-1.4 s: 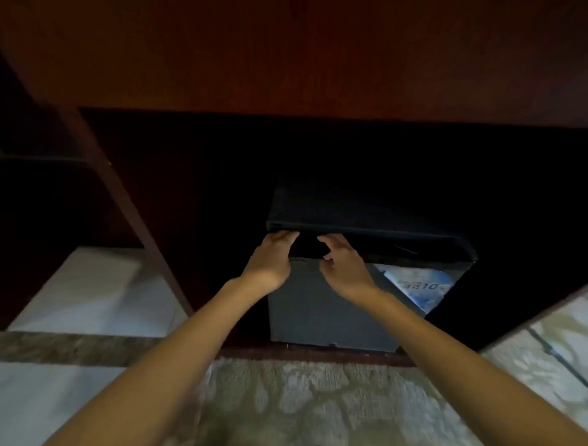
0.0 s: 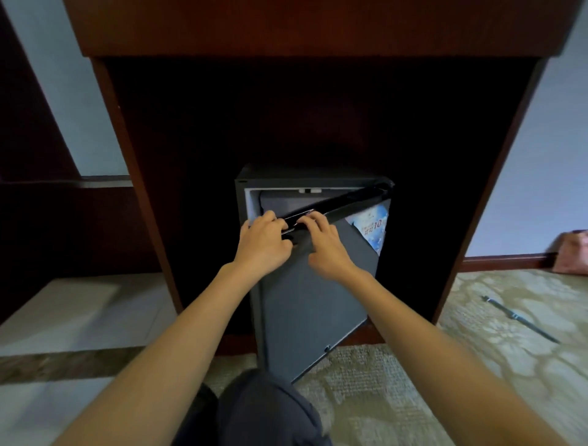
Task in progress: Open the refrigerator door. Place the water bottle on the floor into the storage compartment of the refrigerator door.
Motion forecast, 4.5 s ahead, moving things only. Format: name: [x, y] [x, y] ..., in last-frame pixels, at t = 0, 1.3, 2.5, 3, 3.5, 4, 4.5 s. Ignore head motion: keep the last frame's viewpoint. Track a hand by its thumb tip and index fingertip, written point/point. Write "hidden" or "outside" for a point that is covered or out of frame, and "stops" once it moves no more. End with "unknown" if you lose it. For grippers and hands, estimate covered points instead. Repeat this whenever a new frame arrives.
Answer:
mini fridge door: [317, 290] [450, 258] stops
clear water bottle with white cap: hidden outside outside [486, 378] [439, 303] [429, 297] [411, 304]
left hand: [285, 235]/[286, 220] [499, 387]/[514, 354] outside [488, 406]/[486, 359] [456, 313]/[434, 292] [395, 299]/[396, 303] [392, 304]/[395, 301]
right hand: [315, 253]/[298, 221] [585, 416]/[567, 416] outside [490, 362]/[472, 348] [419, 335]/[431, 318] [412, 314]/[424, 299] [399, 323]/[411, 304]

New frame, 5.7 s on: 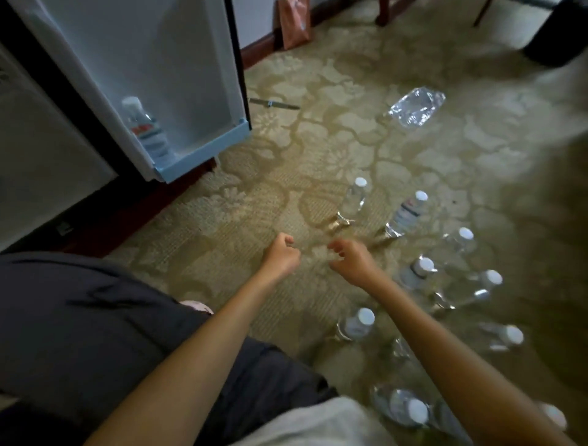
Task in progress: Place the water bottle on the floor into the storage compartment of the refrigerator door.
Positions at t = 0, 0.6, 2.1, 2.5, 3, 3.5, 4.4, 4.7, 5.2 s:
clear water bottle with white cap: [356, 326] [361, 335] [171, 93] [180, 109] [179, 126] stops
left hand: [292, 252]/[295, 243] [322, 314]/[327, 308] [188, 111]/[165, 90] [134, 108]/[137, 83] [140, 128]/[133, 88] [145, 128]/[143, 90] [337, 284]/[338, 276] [384, 358]/[382, 344] [387, 382]/[386, 361]
right hand: [331, 262]/[328, 247] [357, 329]/[359, 311] [175, 143]/[177, 114] [176, 137]/[183, 113] [179, 153]/[182, 128] [190, 147]/[191, 121] [379, 292]/[375, 282] [403, 375]/[406, 362] [402, 410]/[406, 390]

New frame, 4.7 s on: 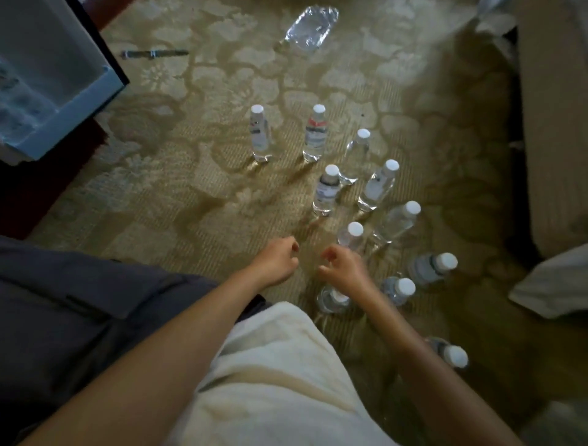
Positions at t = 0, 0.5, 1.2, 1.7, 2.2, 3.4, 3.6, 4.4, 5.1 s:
clear water bottle with white cap: [333, 299] [329, 296] [241, 193] [84, 82] [5, 45] [44, 69] [39, 69] [32, 63] [30, 60]
left hand: [295, 255]/[295, 246] [303, 274]/[303, 259] [252, 217]/[244, 185] [130, 97]/[88, 81] [14, 41]/outside outside outside outside [105, 106]/[116, 106]
right hand: [318, 264]/[321, 254] [326, 294]/[328, 278] [227, 175]/[227, 164] [28, 43]/[47, 29] [62, 102]/[44, 77] [57, 101]/[52, 74] [49, 96]/[53, 69] [33, 82]/[44, 54] [174, 116]/[174, 113]

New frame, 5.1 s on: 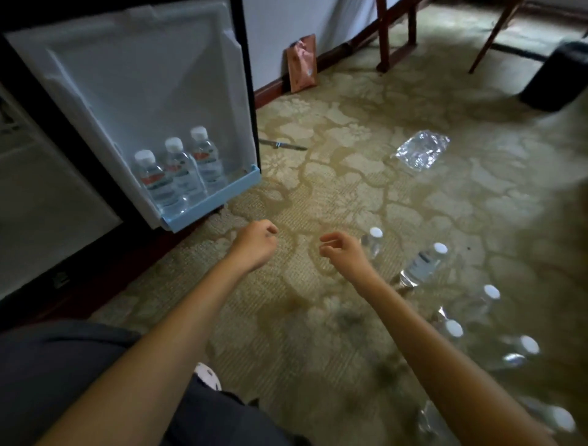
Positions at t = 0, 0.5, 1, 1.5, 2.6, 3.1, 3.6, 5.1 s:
clear water bottle with white cap: [369, 245] [369, 245] [369, 254] [356, 271] [234, 167] [237, 135] [239, 152] [242, 162]
left hand: [274, 235]/[278, 231] [347, 287]/[348, 288] [323, 275]/[330, 276] [319, 278]/[317, 266] [248, 176]/[234, 157] [178, 163]/[177, 130] [165, 161]/[171, 130] [378, 359]/[369, 338]
right hand: [322, 248]/[319, 242] [376, 259]/[381, 236] [377, 250]/[366, 229] [351, 259]/[354, 249] [224, 203]/[223, 175] [229, 160]/[239, 137] [226, 179]/[237, 160] [420, 364]/[416, 351]

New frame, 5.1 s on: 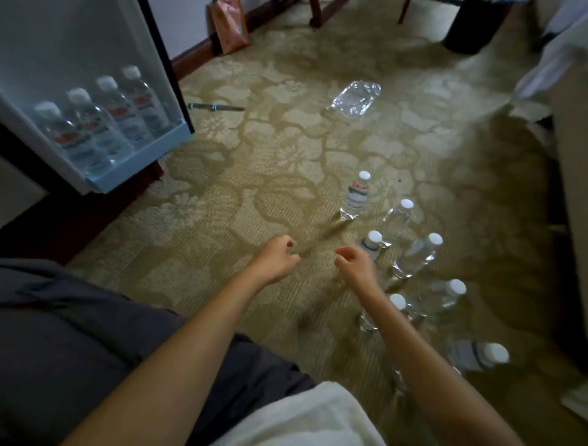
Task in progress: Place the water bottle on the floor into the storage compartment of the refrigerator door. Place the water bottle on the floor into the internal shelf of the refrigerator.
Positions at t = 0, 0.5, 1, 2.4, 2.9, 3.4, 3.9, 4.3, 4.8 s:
clear water bottle with white cap: [369, 247] [364, 257] [333, 258] outside outside outside outside outside outside
left hand: [295, 255]/[291, 244] [328, 260]/[321, 240] [289, 248]/[287, 230] outside outside outside outside outside outside
right hand: [337, 258]/[336, 251] [371, 251]/[365, 237] [323, 234]/[327, 226] outside outside outside outside outside outside

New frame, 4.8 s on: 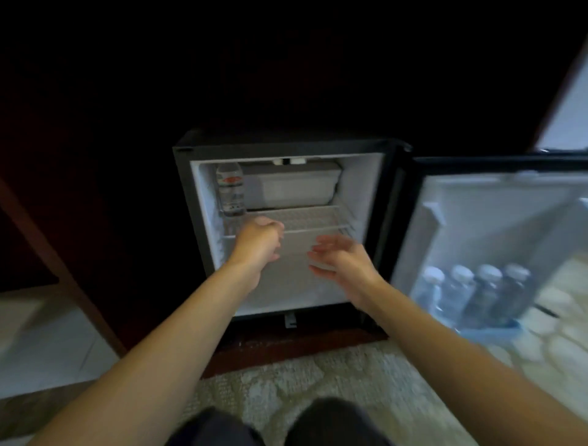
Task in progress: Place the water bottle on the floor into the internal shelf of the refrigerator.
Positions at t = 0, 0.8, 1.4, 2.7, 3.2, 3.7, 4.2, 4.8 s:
clear water bottle with white cap: hidden hidden hidden outside [316, 267] [272, 204] [262, 191] [256, 191]

